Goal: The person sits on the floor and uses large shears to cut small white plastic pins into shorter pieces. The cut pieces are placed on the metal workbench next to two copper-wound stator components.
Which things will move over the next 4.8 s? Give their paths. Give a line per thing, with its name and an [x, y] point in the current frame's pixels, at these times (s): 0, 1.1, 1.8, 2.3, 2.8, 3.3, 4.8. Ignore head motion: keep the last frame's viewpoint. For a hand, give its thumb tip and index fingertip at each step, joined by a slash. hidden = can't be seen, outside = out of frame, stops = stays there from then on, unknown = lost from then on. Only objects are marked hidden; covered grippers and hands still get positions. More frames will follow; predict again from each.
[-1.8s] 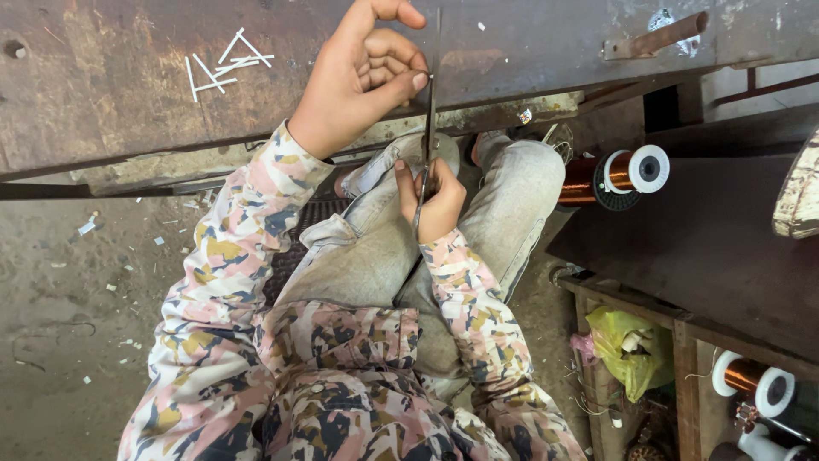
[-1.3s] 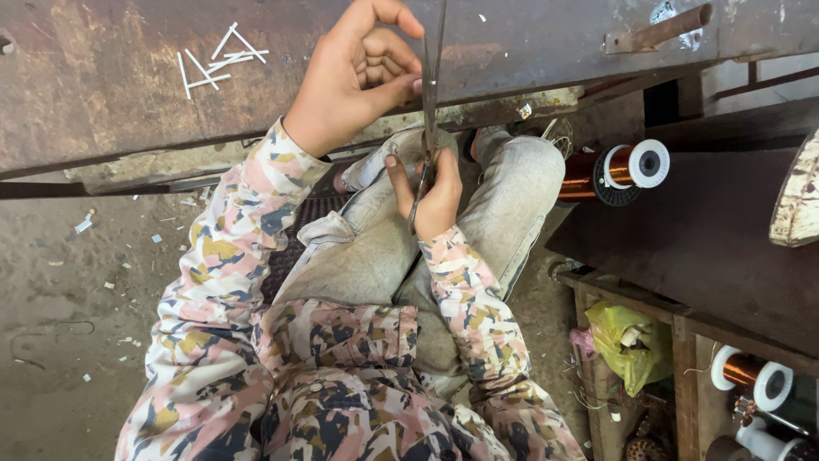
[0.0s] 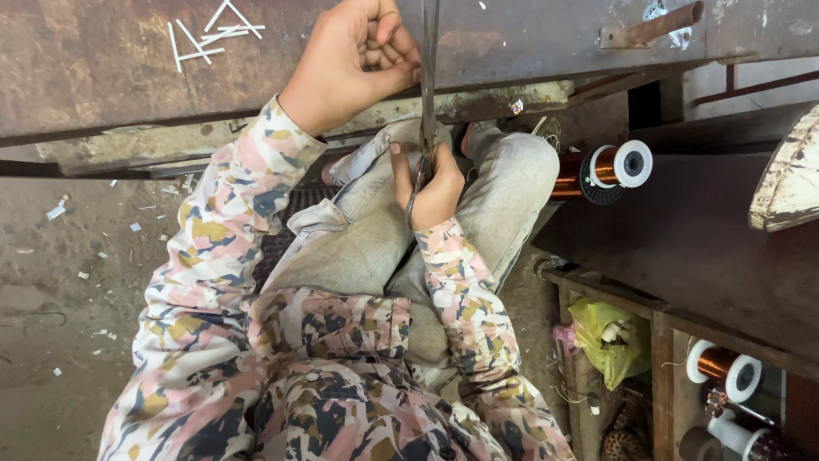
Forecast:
left hand: [413, 70]/[382, 44] [402, 60]/[380, 45] [410, 53]/[388, 30] [410, 68]/[397, 38] [411, 54]/[389, 28] [410, 62]/[386, 34] [396, 27]/[399, 7]
right hand: [397, 145]/[419, 158] [410, 155]/[430, 178] [401, 145]/[423, 163] [407, 142]/[434, 149] [410, 153]/[429, 164] [399, 153]/[429, 162] [382, 155]/[420, 146]

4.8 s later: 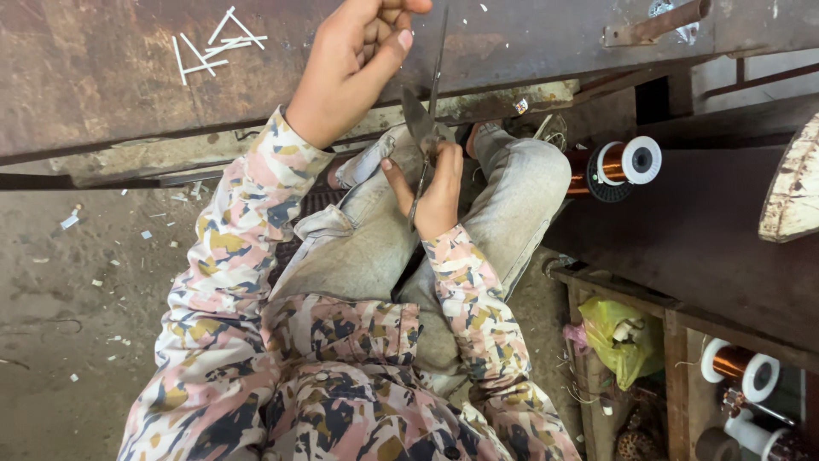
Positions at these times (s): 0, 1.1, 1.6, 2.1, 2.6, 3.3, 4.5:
large metal shears: [427, 132] [426, 124] [426, 112] [421, 141] [427, 123] [438, 118] [424, 120]
left hand: [403, 37]/[406, 16] [401, 32]/[399, 26] [381, 35]/outside [402, 57]/[416, 46] [394, 54]/[399, 36] [392, 54]/[397, 33] [383, 43]/[388, 21]
right hand: [387, 162]/[425, 153] [401, 155]/[424, 182] [386, 159]/[406, 153] [379, 173]/[398, 172] [383, 163]/[399, 156] [389, 151]/[409, 154] [376, 168]/[390, 147]

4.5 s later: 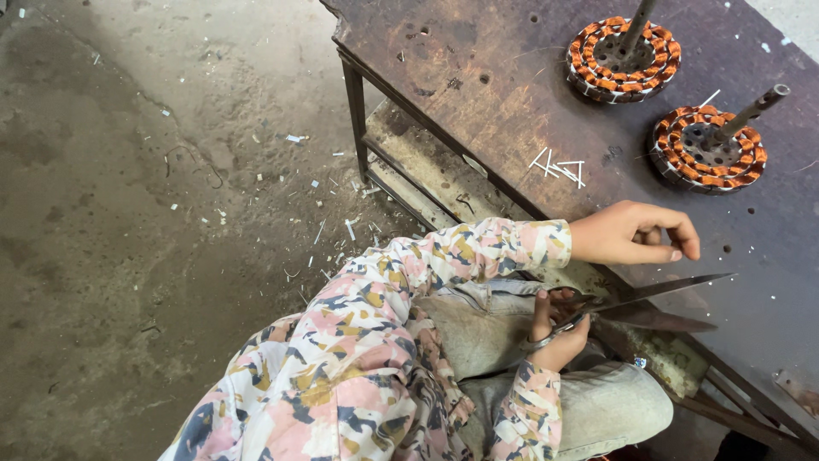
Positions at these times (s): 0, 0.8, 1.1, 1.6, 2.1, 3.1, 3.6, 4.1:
large metal shears: [604, 306] [591, 298] stops
left hand: [673, 261]/[689, 256] [671, 263]/[686, 257] [670, 268]/[688, 255] [669, 266]/[689, 251] [668, 263]/[691, 249] [673, 258]/[697, 240] [672, 258]/[695, 241] [675, 259]/[710, 234]
right hand: [542, 294]/[561, 293] [535, 290]/[545, 302] [534, 289]/[542, 301] [526, 293]/[536, 297] [532, 295]/[542, 306] [532, 294]/[546, 307] [533, 295]/[544, 313] [531, 299]/[544, 315]

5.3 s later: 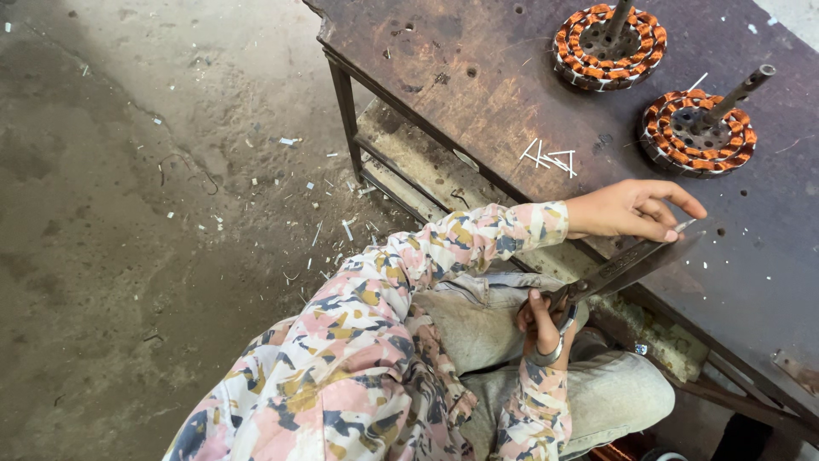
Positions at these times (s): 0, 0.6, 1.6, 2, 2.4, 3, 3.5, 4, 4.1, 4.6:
left hand: [672, 237]/[701, 214] [671, 239]/[700, 215] [671, 236]/[692, 216] [662, 236]/[691, 214] [657, 246]/[687, 220] [659, 241]/[693, 218] [653, 240]/[689, 226] [655, 239]/[690, 219] stops
right hand: [534, 293]/[546, 307] [524, 306]/[540, 315] [522, 296]/[536, 296] [523, 296]/[535, 293] [536, 293]/[544, 290] [538, 289]/[541, 286] [532, 292]/[531, 288] [533, 291]/[534, 289] [533, 291]/[535, 287] [530, 292]/[536, 281]

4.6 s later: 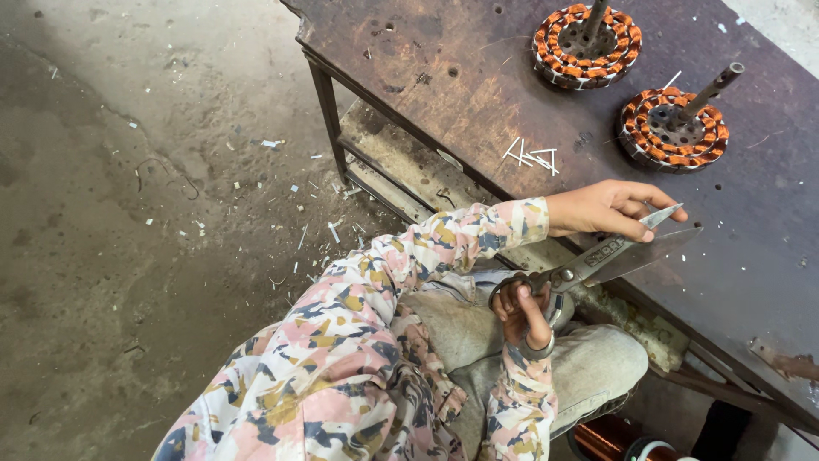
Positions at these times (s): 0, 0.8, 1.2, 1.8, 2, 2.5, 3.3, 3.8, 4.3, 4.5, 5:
left hand: [647, 239]/[682, 214] [648, 238]/[681, 211] [647, 234]/[678, 204] [643, 233]/[676, 205] [643, 234]/[674, 207] [642, 237]/[671, 216] [643, 247]/[678, 229] [644, 249]/[678, 227] [643, 244]/[675, 224] [645, 239]/[675, 221] [673, 227]/[704, 196]
right hand: [523, 292]/[528, 280] [519, 291]/[526, 280] [520, 288]/[529, 275] [525, 292]/[532, 282] [525, 288]/[521, 286] [521, 289]/[519, 287] [526, 281]/[531, 277] [529, 277]/[524, 285] [521, 273]/[519, 293] [518, 271]/[517, 283] [517, 282]/[519, 289]

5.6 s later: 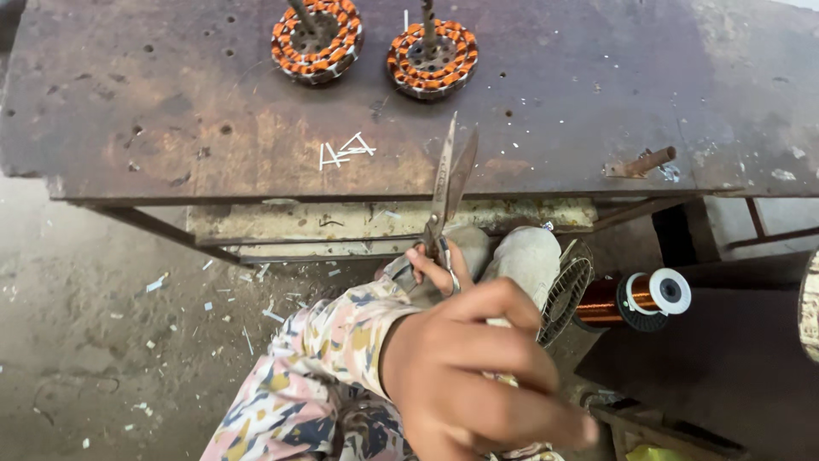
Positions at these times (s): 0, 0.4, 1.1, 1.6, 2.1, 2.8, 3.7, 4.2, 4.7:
large metal shears: [436, 215] [448, 209] [466, 202] [457, 209] [466, 212] [465, 210] stops
left hand: [553, 432]/[556, 442] [585, 453]/[611, 447] [643, 305]/[674, 293] [474, 164]/[475, 123] [473, 168]/[467, 129] [468, 173]/[477, 138] [461, 177]/[474, 152] [459, 176]/[459, 132] [461, 172]/[457, 130]
right hand: [410, 252]/[419, 252] [417, 249]/[425, 250] [437, 244]/[448, 238] [427, 238]/[457, 230] [450, 232]/[475, 232] [450, 224]/[472, 230] [457, 229]/[475, 231] [454, 236]/[473, 239] [455, 237]/[475, 236]

